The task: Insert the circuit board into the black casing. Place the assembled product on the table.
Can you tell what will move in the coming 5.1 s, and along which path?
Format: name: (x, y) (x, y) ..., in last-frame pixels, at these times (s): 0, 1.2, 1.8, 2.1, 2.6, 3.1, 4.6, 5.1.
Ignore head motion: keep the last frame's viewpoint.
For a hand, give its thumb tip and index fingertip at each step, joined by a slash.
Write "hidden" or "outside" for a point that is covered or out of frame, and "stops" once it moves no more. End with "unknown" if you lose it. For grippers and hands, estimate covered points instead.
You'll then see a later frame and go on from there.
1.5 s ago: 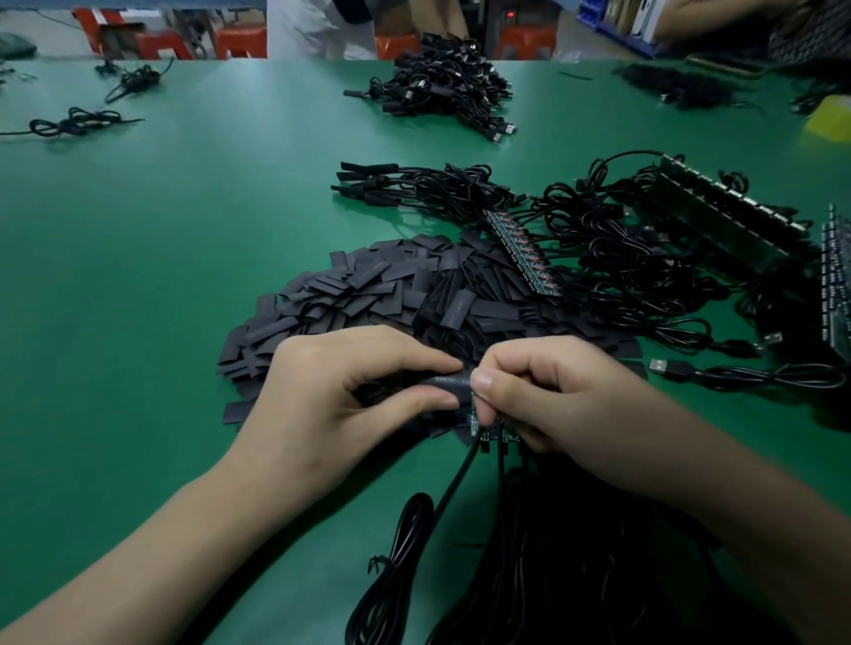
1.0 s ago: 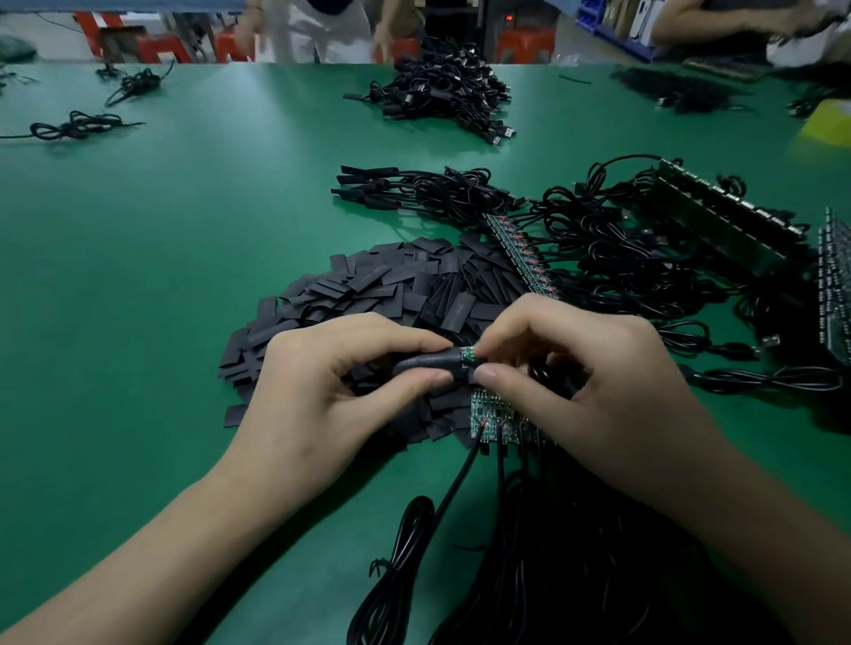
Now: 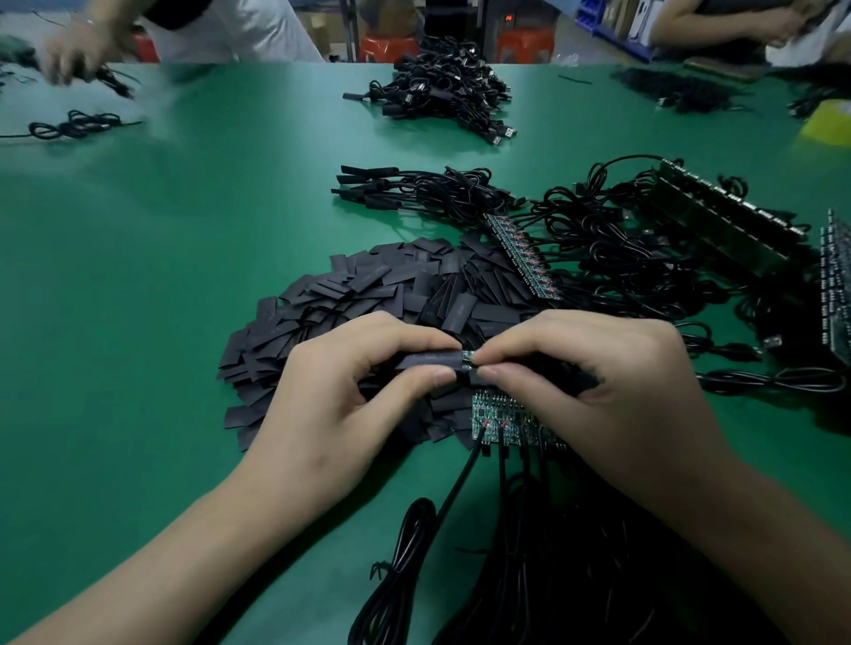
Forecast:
strip of green circuit boards with cables: (515, 420) (515, 420) (515, 420) (515, 420) (515, 420) (515, 420) (556, 429) (536, 424)
small circuit board with black cable: (468, 362) (473, 362) (475, 372) (482, 355) (477, 364) (489, 191) hidden hidden
flat black casing sleeve: (431, 362) (436, 359) (439, 368) (443, 337) (446, 341) (444, 182) hidden hidden
small circuit board with black cable: (480, 416) (480, 416) (480, 416) (480, 416) (480, 416) (480, 416) (504, 394) (486, 396)
left hand: (443, 367)/(455, 343) (449, 364)/(460, 331) (449, 371)/(452, 342) (442, 348)/(417, 296) (414, 332)/(421, 317) (440, 349)/(443, 316) (512, 420)/(496, 386) (500, 405)/(496, 400)
right hand: (489, 361)/(486, 356) (482, 363)/(476, 355) (482, 365)/(477, 379) (492, 346)/(487, 363) (481, 352)/(477, 363) (500, 196)/(497, 184) (510, 398)/(516, 394) (495, 394)/(499, 403)

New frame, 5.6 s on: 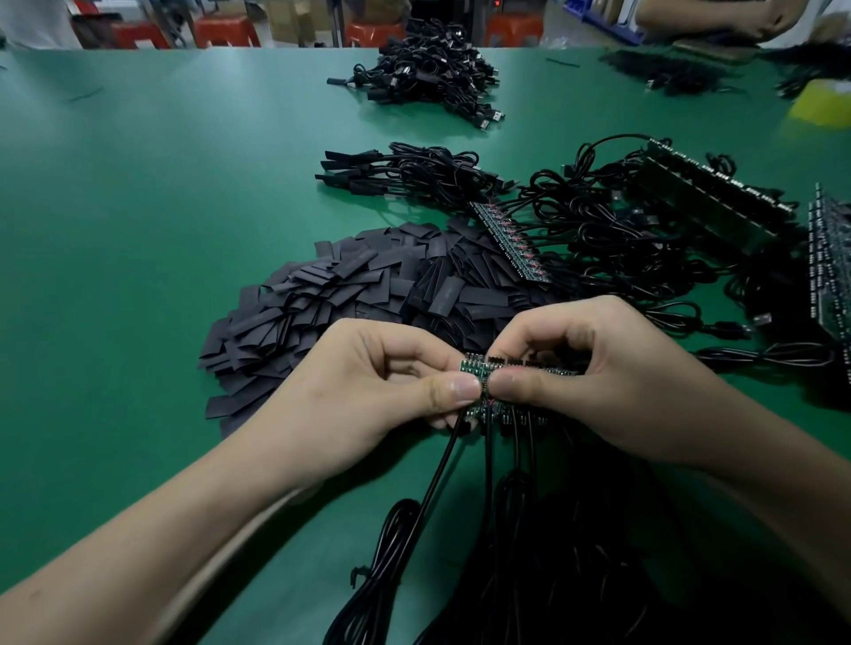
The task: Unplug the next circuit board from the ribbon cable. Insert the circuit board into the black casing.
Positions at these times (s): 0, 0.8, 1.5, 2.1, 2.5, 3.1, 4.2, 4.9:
strip of green circuit boards with cables: (521, 410) (558, 412) (518, 410) stops
small circuit board with black cable: (469, 380) (457, 360) (649, 117) (472, 326) (477, 322) (485, 333) (471, 344) (478, 354)
flat black casing sleeve: hidden hidden hidden hidden (432, 340) (450, 358) (435, 340) (443, 356)
left hand: (478, 398)/(485, 391) (477, 377)/(468, 368) (450, 351)/(438, 343) (435, 355)/(436, 343) (407, 329)/(416, 336) (457, 367)/(452, 335) (435, 350)/(434, 311) (446, 370)/(450, 334)
right hand: (482, 384)/(488, 390) (523, 383)/(519, 385) (651, 172)/(611, 201) (490, 327)/(491, 370) (478, 331)/(486, 356) (471, 356)/(476, 370) (482, 341)/(493, 390) (488, 345)/(496, 393)

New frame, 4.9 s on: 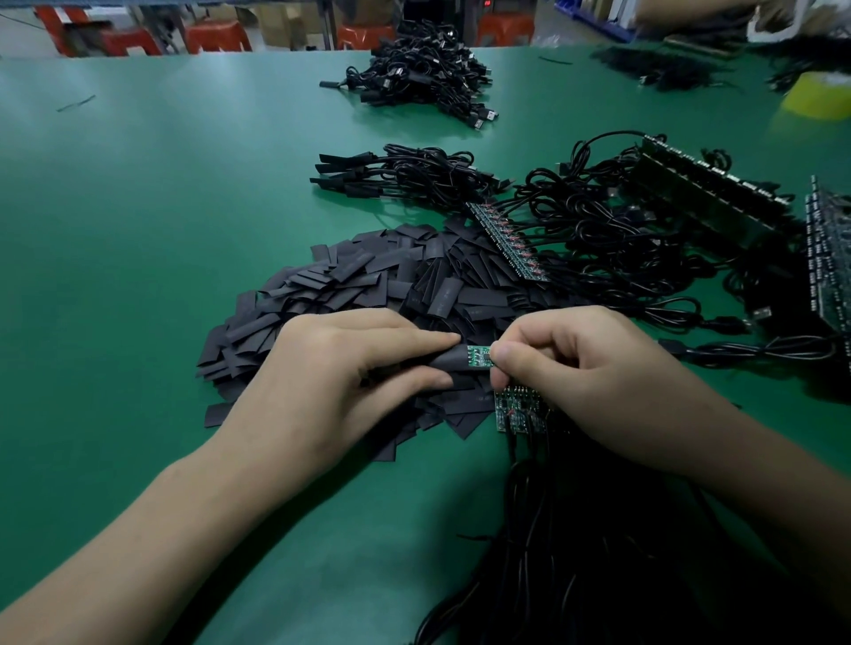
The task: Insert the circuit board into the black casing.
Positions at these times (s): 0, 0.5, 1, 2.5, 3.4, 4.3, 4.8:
small circuit board with black cable: (480, 356) (481, 364) (489, 354) (480, 346) (487, 324) (482, 194) (367, 131)
flat black casing sleeve: (445, 359) (450, 359) (455, 359) (443, 347) (451, 308) (445, 167) (341, 138)
right hand: (491, 347)/(499, 395) (485, 358)/(497, 403) (483, 358)/(478, 358) (488, 349)/(490, 337) (490, 337)/(496, 340) (524, 262)/(527, 282) (394, 120)/(398, 113)

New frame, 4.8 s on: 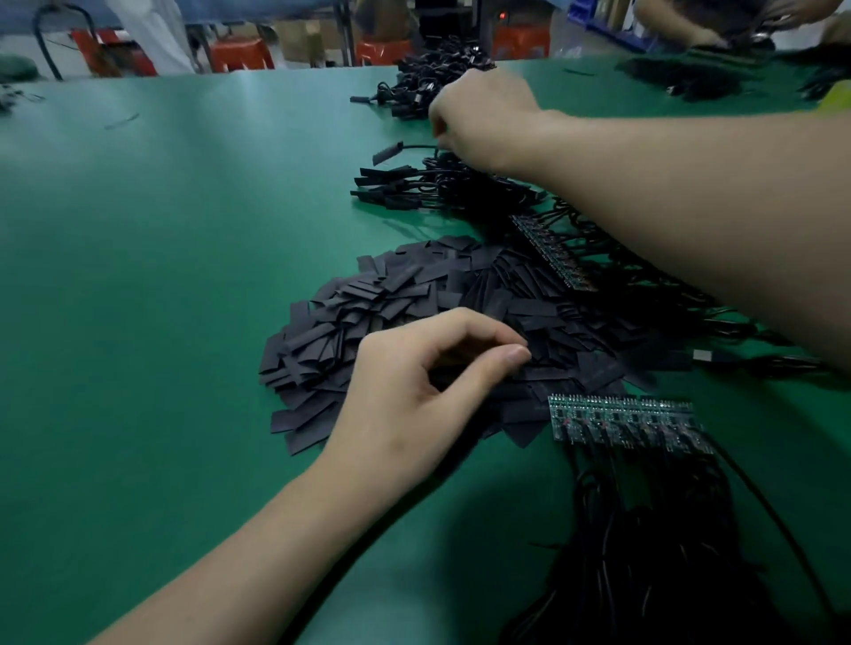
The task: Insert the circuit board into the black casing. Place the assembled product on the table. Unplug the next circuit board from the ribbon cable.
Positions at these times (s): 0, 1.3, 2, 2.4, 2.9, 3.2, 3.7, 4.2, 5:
strip of green circuit boards with cables: (625, 423) (607, 415) (612, 412) (623, 414) (609, 414) stops
small circuit board with black cable: (558, 418) (553, 409) (541, 389) (537, 377) (526, 300) (734, 28) (532, 327) (532, 330) (551, 308)
left hand: (510, 349)/(515, 347) (572, 408)/(540, 387) (549, 392)/(550, 397) (552, 385)/(545, 383) (474, 299)/(490, 319) (476, 348)/(466, 326) (467, 357)/(466, 349) (452, 343)/(459, 330) (513, 349)/(507, 318)
right hand: (439, 136)/(442, 128) (564, 412)/(563, 384) (555, 383)/(559, 384) (576, 396)/(576, 398) (519, 340)/(516, 373) (740, 71)/(698, 134) (538, 339)/(558, 357) (531, 347)/(554, 362) (550, 327)/(541, 354)

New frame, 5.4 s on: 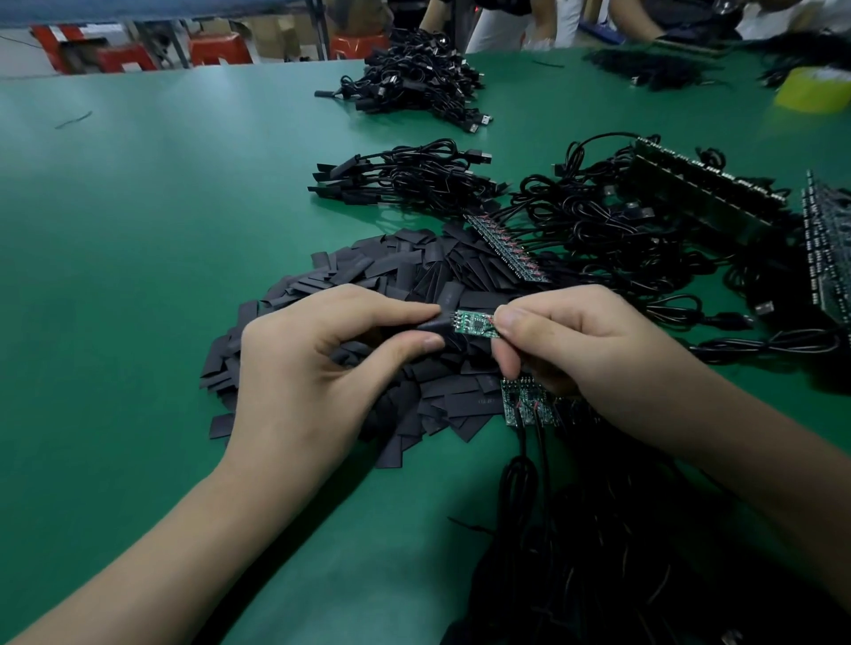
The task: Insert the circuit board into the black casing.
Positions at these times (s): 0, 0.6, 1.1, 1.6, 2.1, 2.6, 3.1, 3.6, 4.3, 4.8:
small circuit board with black cable: (475, 323) (480, 354) (471, 335) (470, 334) (467, 328) (468, 331) (471, 336) (474, 335) (463, 335) (432, 297)
flat black casing sleeve: (433, 324) (449, 357) (433, 339) (428, 334) (424, 332) (427, 333) (435, 334) (439, 335) (429, 310) (392, 266)
left hand: (432, 330)/(431, 302) (451, 374)/(447, 331) (444, 346)/(438, 319) (449, 343)/(454, 317) (440, 338)/(446, 312) (445, 338)/(451, 310) (451, 334)/(450, 305) (451, 340)/(449, 301) (403, 310)/(397, 293) (421, 310)/(372, 240)
right hand: (496, 309)/(507, 380) (482, 334)/(503, 405) (486, 337)/(486, 332) (489, 330)/(488, 329) (481, 335)/(486, 312) (474, 340)/(479, 327) (483, 334)/(478, 352) (478, 332)/(478, 353) (471, 347)/(469, 343) (470, 356)/(471, 365)

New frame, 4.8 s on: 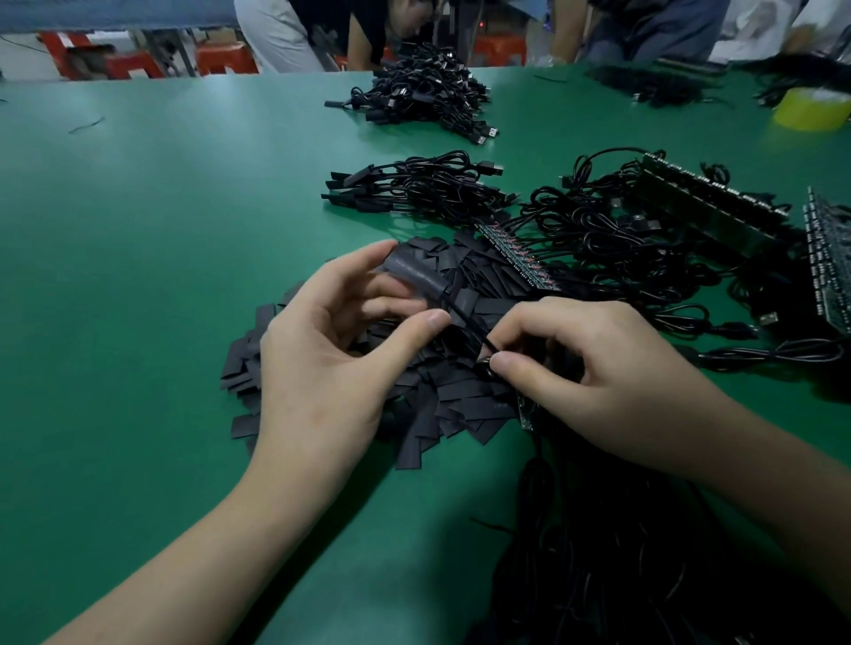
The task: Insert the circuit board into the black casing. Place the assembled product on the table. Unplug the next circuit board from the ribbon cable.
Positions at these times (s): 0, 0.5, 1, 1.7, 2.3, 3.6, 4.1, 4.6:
strip of green circuit boards with cables: (528, 412) (528, 412) (528, 412) (528, 412) (573, 403) (546, 388) (543, 395) (542, 395)
small circuit board with black cable: (453, 303) (433, 309) (434, 236) (395, 170) hidden hidden hidden hidden
flat black casing sleeve: (416, 273) (399, 272) (392, 234) (359, 178) hidden hidden hidden hidden
small circuit board with black cable: hidden hidden (526, 406) (526, 406) (526, 406) (484, 379) stops
left hand: (446, 315)/(396, 247) (416, 303)/(383, 252) (427, 305)/(353, 218) (451, 341)/(445, 295) (479, 360)/(482, 357) (492, 370)/(494, 376) (492, 372)/(496, 377) (489, 378)/(498, 382)
right hand: (490, 360)/(491, 369) (487, 382)/(478, 367) (508, 272)/(491, 270) (407, 169)/(406, 149) (539, 417)/(544, 381) (504, 374)/(504, 375) (501, 377)/(506, 378) (501, 382)/(504, 383)

